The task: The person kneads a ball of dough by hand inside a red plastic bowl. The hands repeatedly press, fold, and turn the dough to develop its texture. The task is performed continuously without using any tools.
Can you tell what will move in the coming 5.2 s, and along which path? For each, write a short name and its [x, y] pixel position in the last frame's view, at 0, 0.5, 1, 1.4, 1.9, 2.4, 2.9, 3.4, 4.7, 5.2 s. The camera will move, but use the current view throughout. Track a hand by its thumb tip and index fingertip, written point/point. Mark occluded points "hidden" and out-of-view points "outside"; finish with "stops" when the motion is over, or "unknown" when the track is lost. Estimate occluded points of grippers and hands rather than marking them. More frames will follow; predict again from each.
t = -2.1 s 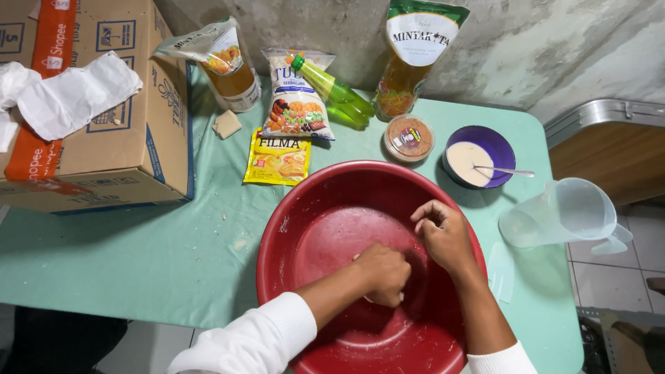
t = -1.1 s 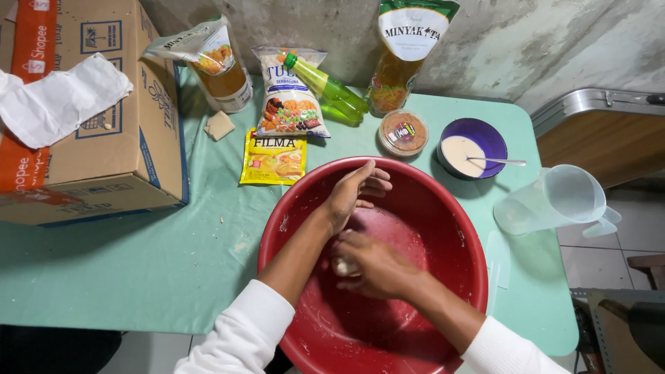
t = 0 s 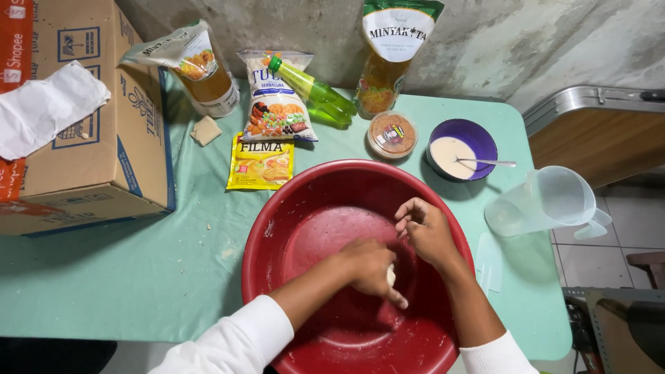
ball of pale dough: [387, 275] [368, 261] [360, 260] [348, 255] [337, 249] [358, 249] [378, 249] [343, 251] hidden [387, 274]
left hand: [406, 308]/[386, 273] [410, 276]/[396, 260] [354, 226]/[371, 204] [372, 190]/[374, 189] [362, 188]/[361, 192] [388, 278]/[379, 270] [380, 237]/[376, 234] [361, 208]/[365, 201] [393, 300]/[387, 282] [405, 259]/[390, 250]
right hand: [417, 231]/[400, 220] [410, 220]/[397, 214] [353, 252]/[362, 217] [322, 309]/[317, 277] [328, 235]/[335, 230] [402, 197]/[392, 205] [391, 206]/[387, 203] [339, 272]/[340, 227] [409, 240]/[395, 232] [393, 229]/[392, 219]

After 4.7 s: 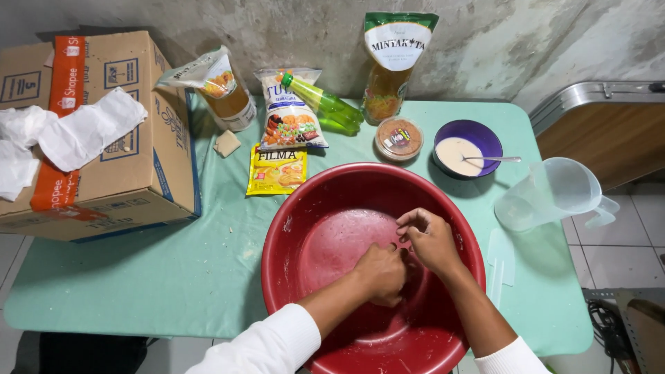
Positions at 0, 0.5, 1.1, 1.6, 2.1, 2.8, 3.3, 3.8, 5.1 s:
ball of pale dough: hidden [396, 269] [349, 258] [359, 256] [363, 261] [356, 251] [348, 244] [351, 247] [359, 264]
left hand: [403, 293]/[397, 276] [412, 253]/[398, 246] [347, 210]/[358, 203] [357, 200]/[360, 197] [353, 272]/[355, 255] [349, 256]/[339, 247] [351, 263]/[349, 235] [348, 263]/[341, 234] [355, 286]/[347, 256]
right hand: [414, 233]/[400, 226] [399, 224]/[398, 216] [340, 268]/[348, 254] [349, 227]/[358, 227] [358, 236]/[370, 250] [351, 218]/[366, 228] [353, 225]/[361, 233] [354, 222]/[362, 224] [360, 239]/[368, 240]

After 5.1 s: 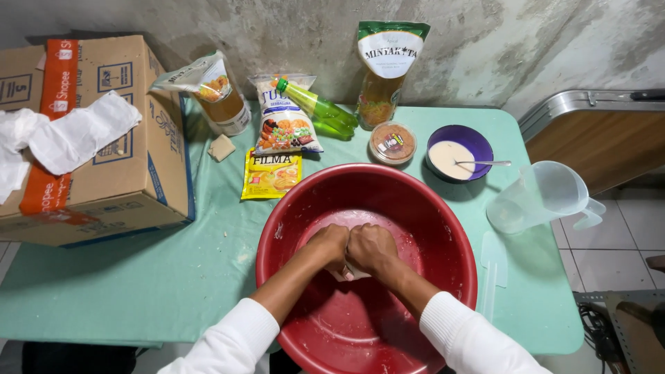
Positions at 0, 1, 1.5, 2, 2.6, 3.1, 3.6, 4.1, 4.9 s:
ball of pale dough: [353, 266] [353, 251] [352, 238] [353, 253] [357, 244] [353, 248] [359, 237] [359, 247] [359, 243]
left hand: [349, 287]/[341, 258] [353, 267]/[338, 243] [352, 258]/[348, 232] [349, 266]/[346, 246] [351, 260]/[348, 236] [352, 268]/[347, 246] [359, 253]/[348, 233] [359, 265]/[354, 247] [360, 266]/[353, 226]
right hand: [354, 242]/[362, 242] [343, 227]/[364, 238] [361, 224]/[374, 230] [356, 230]/[367, 235] [363, 227]/[376, 231] [356, 238]/[368, 238] [365, 220]/[378, 232] [364, 228]/[381, 242] [364, 223]/[378, 225]

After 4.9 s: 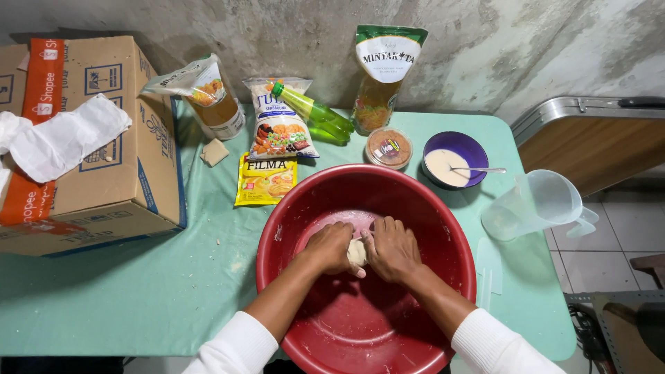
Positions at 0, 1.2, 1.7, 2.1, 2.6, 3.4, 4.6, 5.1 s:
ball of pale dough: [357, 252] [354, 252] [360, 235] [354, 251] [358, 238] [362, 253] [360, 236] [357, 253]
left hand: [360, 277]/[351, 235] [356, 265]/[353, 241] [353, 245]/[357, 227] [356, 268]/[353, 247] [352, 246]/[356, 228] [350, 262]/[351, 245] [351, 249]/[356, 229] [361, 262]/[353, 250]
right hand: [363, 232]/[376, 233] [357, 242]/[371, 242] [369, 224]/[381, 233] [355, 237]/[372, 237] [363, 231]/[380, 234] [361, 231]/[380, 250] [370, 226]/[380, 236] [360, 230]/[374, 239]

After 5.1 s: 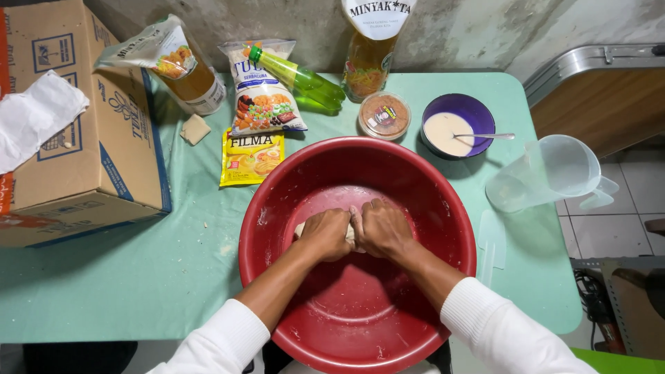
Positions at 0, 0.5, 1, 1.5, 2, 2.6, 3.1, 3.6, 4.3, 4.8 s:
ball of pale dough: [348, 235] [350, 224] [350, 234] [339, 221] [351, 227] [362, 237] [366, 211] [361, 205] [358, 213] [368, 217]
left hand: [352, 245]/[344, 232] [354, 236]/[347, 212] [353, 246]/[348, 236] [328, 259]/[321, 224] [384, 245]/[358, 235] [361, 245]/[361, 214] [363, 232]/[359, 203] [362, 210]/[358, 197] [347, 218]/[349, 207] [391, 239]/[381, 218]
right hand: [350, 211]/[367, 219] [358, 206]/[377, 211] [355, 208]/[373, 226] [351, 212]/[370, 202] [367, 214]/[367, 211] [357, 197]/[362, 202] [372, 178]/[381, 166] [359, 192]/[375, 181] [358, 187]/[342, 194] [369, 180]/[374, 196]

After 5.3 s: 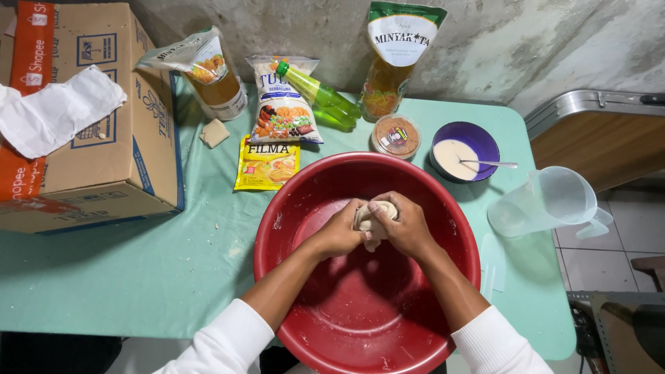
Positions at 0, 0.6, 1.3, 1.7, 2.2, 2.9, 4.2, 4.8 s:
ball of pale dough: [374, 220] [369, 225] [367, 226] [371, 239] [370, 224] [368, 241] [366, 214] [362, 225]
left hand: [378, 237]/[376, 211] [368, 244]/[362, 209] [373, 239]/[368, 212] [362, 265]/[368, 212] [371, 244]/[373, 203] [362, 263]/[358, 225] [363, 225]/[361, 203] [349, 237]/[351, 218]
right hand: [372, 206]/[371, 201] [375, 240]/[368, 218] [370, 237]/[375, 212] [378, 265]/[375, 217] [370, 242]/[370, 210] [370, 263]/[372, 226] [373, 225]/[375, 205] [372, 237]/[373, 223]

